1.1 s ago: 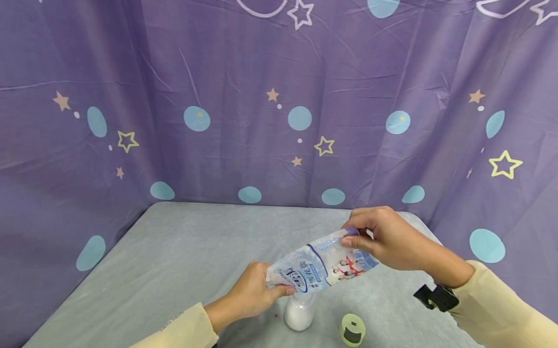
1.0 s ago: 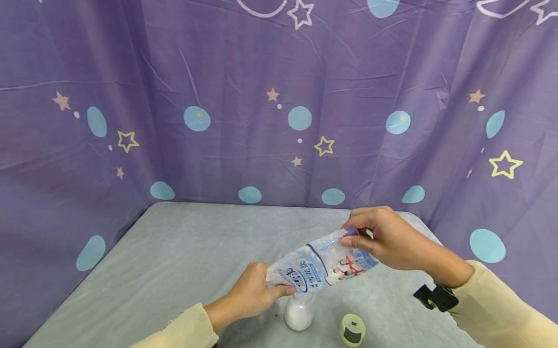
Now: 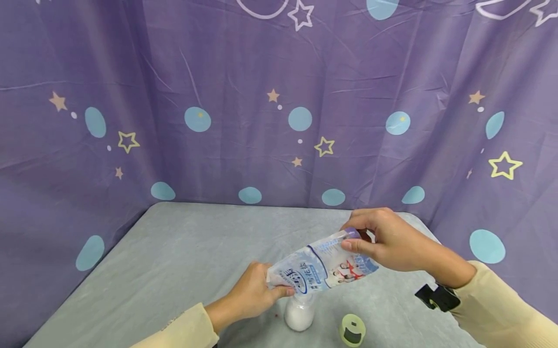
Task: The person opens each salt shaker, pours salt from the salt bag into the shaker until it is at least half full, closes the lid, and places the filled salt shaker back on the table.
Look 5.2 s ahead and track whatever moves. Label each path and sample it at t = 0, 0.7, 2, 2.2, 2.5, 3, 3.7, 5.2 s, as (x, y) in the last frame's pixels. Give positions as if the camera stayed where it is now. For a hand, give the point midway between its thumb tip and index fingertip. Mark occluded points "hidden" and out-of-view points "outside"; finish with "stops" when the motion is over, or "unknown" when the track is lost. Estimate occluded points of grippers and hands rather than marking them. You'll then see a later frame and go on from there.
blue and white salt bag: (324, 265) (325, 265) (324, 265) (324, 264) (325, 263) (324, 263) (326, 266) (335, 271)
right hand: (335, 245) (335, 245) (335, 246) (336, 245) (337, 246) (337, 246) (336, 248) (359, 261)

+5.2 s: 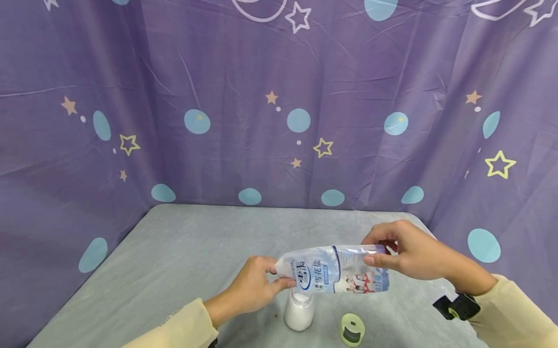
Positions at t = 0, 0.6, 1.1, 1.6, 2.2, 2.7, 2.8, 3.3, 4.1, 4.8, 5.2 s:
blue and white salt bag: (333, 270) (336, 273) (338, 276) (337, 277) (334, 276) (330, 269) (329, 267) (323, 261) (319, 259) (315, 255) (313, 255)
left hand: (290, 282) (288, 279) (288, 275) (292, 265) (294, 256) (297, 247) (298, 245) (297, 239) (301, 235) (304, 228) (303, 228)
right hand: (357, 260) (361, 272) (362, 282) (361, 288) (356, 290) (352, 285) (351, 283) (335, 276) (325, 273) (317, 270) (317, 273)

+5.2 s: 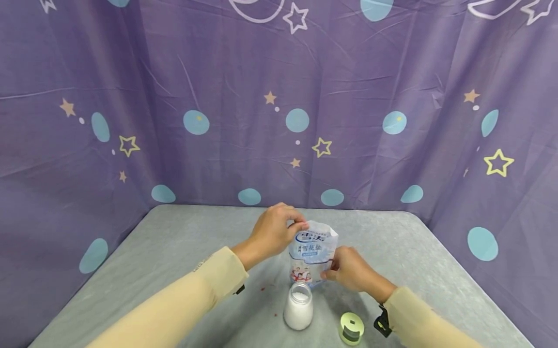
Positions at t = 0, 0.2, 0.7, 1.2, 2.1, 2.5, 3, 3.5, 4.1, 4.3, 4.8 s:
left hand: (302, 228) (302, 232) (301, 234) (292, 232) (265, 251) (265, 260) (267, 271) (269, 277) (270, 281) stops
right hand: (316, 273) (317, 277) (316, 279) (322, 278) (330, 271) (334, 274) (338, 286) (342, 300) (344, 314) (345, 319) (344, 328)

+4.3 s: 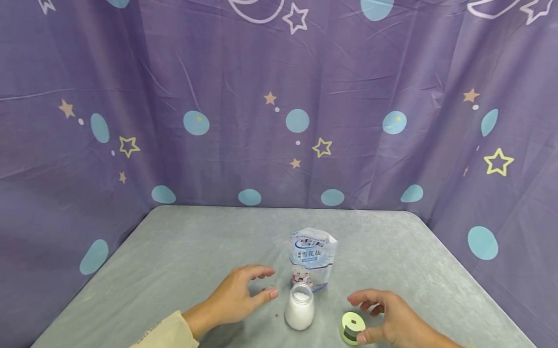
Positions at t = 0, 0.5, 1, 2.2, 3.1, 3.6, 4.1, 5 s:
light green shaker lid: (351, 329) (352, 328) (353, 328) (344, 315) (338, 298) (332, 292) (326, 288) (315, 286)
left hand: (271, 282) (270, 284) (269, 289) (279, 307) (292, 310) (296, 312) stops
right hand: (346, 319) (346, 328) (344, 331) (335, 316) (329, 297) (323, 290) (317, 286) (306, 285)

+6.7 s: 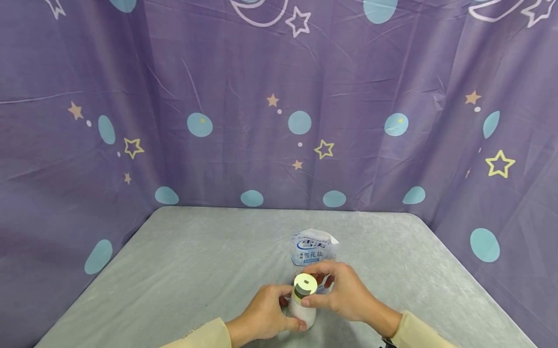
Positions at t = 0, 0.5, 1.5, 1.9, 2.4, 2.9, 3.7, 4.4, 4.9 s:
light green shaker lid: (304, 289) (306, 290) (319, 291) (323, 293) stops
left hand: (299, 314) (300, 315) (306, 312) stops
right hand: (294, 290) (294, 291) (310, 293) (314, 295) (316, 298) (318, 299) (313, 294) (314, 295) (318, 297)

